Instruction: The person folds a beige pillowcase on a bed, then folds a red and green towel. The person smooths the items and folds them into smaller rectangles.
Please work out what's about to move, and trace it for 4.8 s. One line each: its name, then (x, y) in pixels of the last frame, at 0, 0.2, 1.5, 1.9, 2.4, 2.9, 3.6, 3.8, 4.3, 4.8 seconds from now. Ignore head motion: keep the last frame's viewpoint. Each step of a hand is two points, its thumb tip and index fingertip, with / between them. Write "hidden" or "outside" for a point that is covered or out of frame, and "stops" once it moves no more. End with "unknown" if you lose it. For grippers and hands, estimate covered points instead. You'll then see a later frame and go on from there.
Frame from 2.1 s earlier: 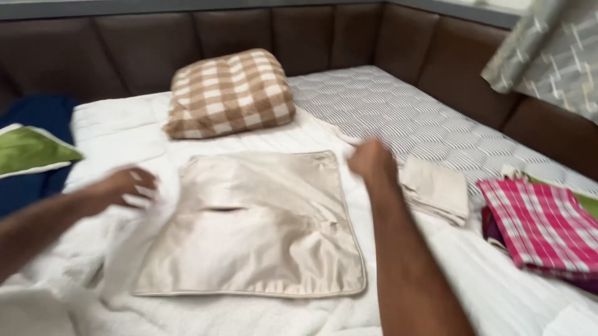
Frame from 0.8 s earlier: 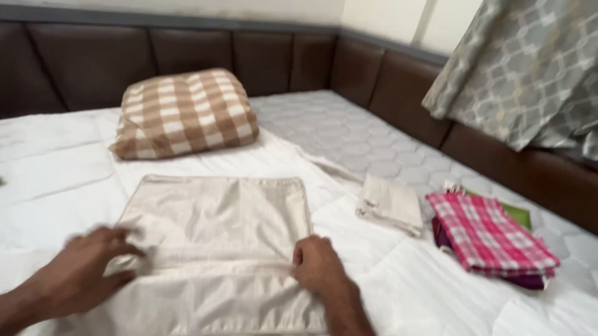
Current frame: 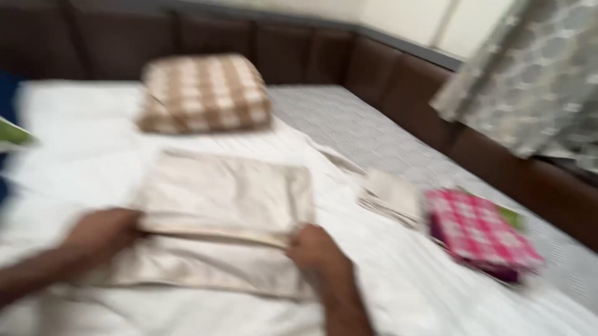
beige satin pillowcase: (220, 222) (205, 224) (203, 231) (198, 178) (203, 209) (201, 235) (191, 213) (195, 213) (215, 207) (210, 204)
left hand: (133, 230)/(123, 227) (113, 254)/(117, 246) (106, 229)/(81, 224) (74, 162)/(76, 156) (95, 203)/(88, 207) (105, 209)/(85, 206) (126, 126)/(129, 131) (143, 179)/(142, 161) (130, 257)/(145, 219) (81, 264)/(112, 240)
right hand: (286, 245)/(288, 243) (283, 258)/(292, 258) (301, 244)/(315, 247) (317, 191)/(321, 193) (309, 222)/(320, 207) (310, 220)/(318, 227) (291, 155)/(303, 156) (274, 182)/(283, 177) (222, 253)/(246, 222) (305, 259)/(287, 247)

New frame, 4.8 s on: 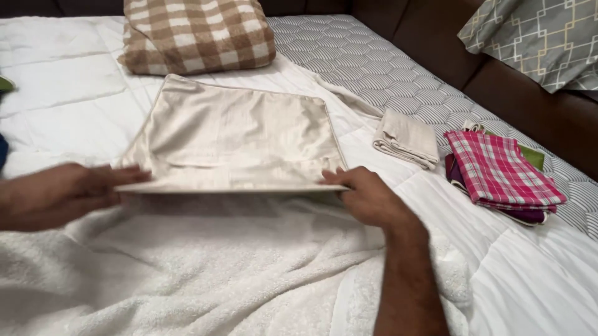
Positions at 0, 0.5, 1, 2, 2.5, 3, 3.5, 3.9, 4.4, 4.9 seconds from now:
beige satin pillowcase: (238, 147) (236, 178) (247, 181) (251, 185) (249, 185) (249, 185) (247, 184) (240, 187) (239, 190) (251, 193)
left hand: (123, 201)/(148, 180) (145, 181)/(127, 173) (163, 187)/(159, 187) (176, 204)/(172, 203) (179, 199)/(171, 207) (173, 195)/(161, 196) (174, 192)/(164, 189) (149, 184)/(139, 193) (148, 183)/(137, 189) (157, 203)/(147, 210)
right hand: (341, 200)/(322, 189) (248, 194)/(249, 198) (208, 205)/(209, 189) (183, 213)/(189, 210) (181, 206)/(189, 209) (180, 202)/(184, 204) (184, 202)/(188, 206) (219, 194)/(222, 197) (329, 208)/(354, 206) (352, 204)/(373, 204)

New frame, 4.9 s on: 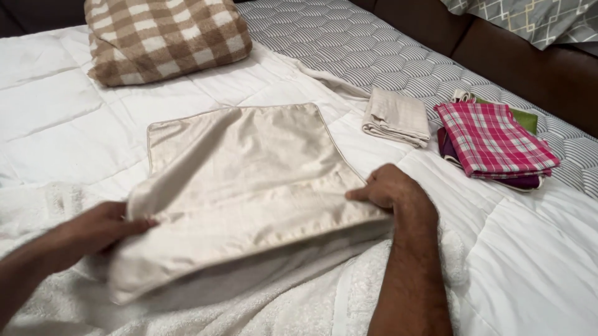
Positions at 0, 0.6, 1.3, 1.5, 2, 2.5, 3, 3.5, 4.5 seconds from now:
beige satin pillowcase: (245, 191) (246, 195) (251, 194) (253, 198) (248, 198) (248, 199) (254, 198) (255, 201) (252, 197)
left hand: (149, 215)/(141, 223) (157, 218)/(155, 219) (153, 222)/(148, 230) (157, 221)/(150, 226) (158, 227)/(154, 218) (167, 221)/(156, 227) (164, 217)/(157, 222) (159, 225)/(153, 229) (170, 223)/(163, 225)
right hand: (346, 190)/(368, 186) (181, 199)/(184, 207) (165, 228)/(150, 209) (169, 214)/(171, 214) (162, 225)/(172, 226) (171, 218)/(177, 221) (168, 225)/(175, 226) (174, 228)/(180, 229) (172, 225)/(182, 226)

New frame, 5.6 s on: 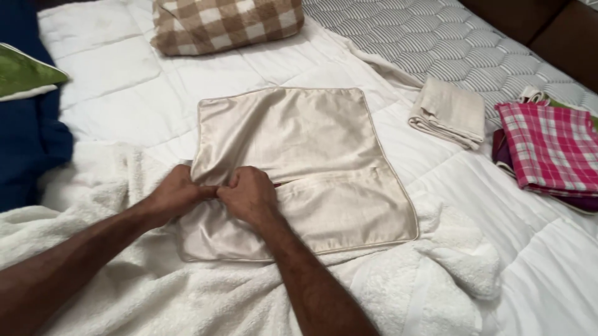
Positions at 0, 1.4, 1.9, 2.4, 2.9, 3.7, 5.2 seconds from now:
beige satin pillowcase: (294, 175) (290, 177) (283, 176) stops
left hand: (219, 191)/(212, 193) (218, 191)/(209, 191) (201, 181)/(191, 180) (211, 186)/(203, 192) (208, 190)/(200, 196) (215, 185)/(203, 195) (218, 185)/(211, 191)
right hand: (221, 193)/(234, 195) (217, 192)/(232, 196) (215, 188)/(219, 190) (217, 189)/(223, 193) (219, 194)/(228, 195) (224, 195)/(238, 193) (226, 191)/(235, 194)

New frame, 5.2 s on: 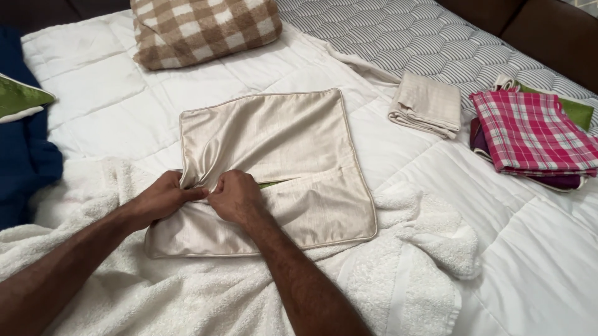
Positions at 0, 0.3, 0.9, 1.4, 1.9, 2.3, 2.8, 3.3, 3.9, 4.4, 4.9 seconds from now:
beige satin pillowcase: (269, 175) (265, 175) (259, 175) (259, 176) (259, 177) (259, 176) (260, 176) (261, 176) (261, 177) (249, 174) (249, 176)
left hand: (205, 190)/(199, 196) (197, 185)/(188, 194) (202, 190)/(192, 200) (202, 191)/(191, 201) (203, 192)/(189, 201) (196, 183)/(197, 188) (202, 187)/(195, 196) (205, 193)/(195, 201) (204, 190)/(191, 198) (183, 184)/(157, 165) (198, 198)/(200, 193)
right hand: (213, 195)/(222, 197) (206, 193)/(215, 193) (207, 196)/(213, 199) (204, 195)/(215, 200) (205, 197)/(218, 199) (207, 185)/(218, 177) (205, 193)/(220, 182) (214, 195)/(222, 187) (217, 197)/(226, 194) (202, 195)/(210, 198) (209, 195)/(214, 199)

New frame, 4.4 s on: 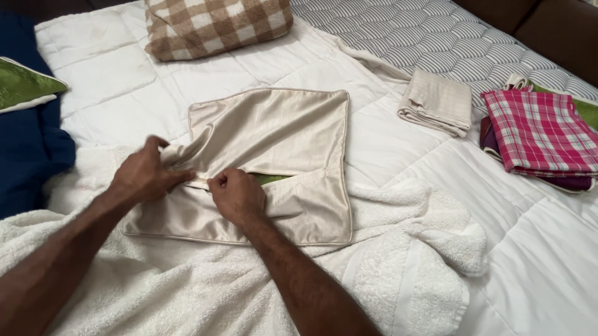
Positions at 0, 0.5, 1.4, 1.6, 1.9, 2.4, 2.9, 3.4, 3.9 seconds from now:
left hand: (192, 174)/(166, 154) (206, 188)/(208, 183) (205, 189)/(203, 187) (209, 190)/(210, 184) (212, 192)/(211, 188) (212, 193)/(212, 188) (212, 191)/(213, 186) (223, 191)/(222, 187) (225, 194)/(222, 188)
right hand: (210, 185)/(217, 189) (217, 186)/(222, 190) (218, 193)/(227, 194) (222, 189)/(227, 189) (218, 192)/(228, 192) (222, 193)/(235, 190) (230, 192)/(238, 193) (228, 191)/(235, 190) (225, 193)/(244, 193)

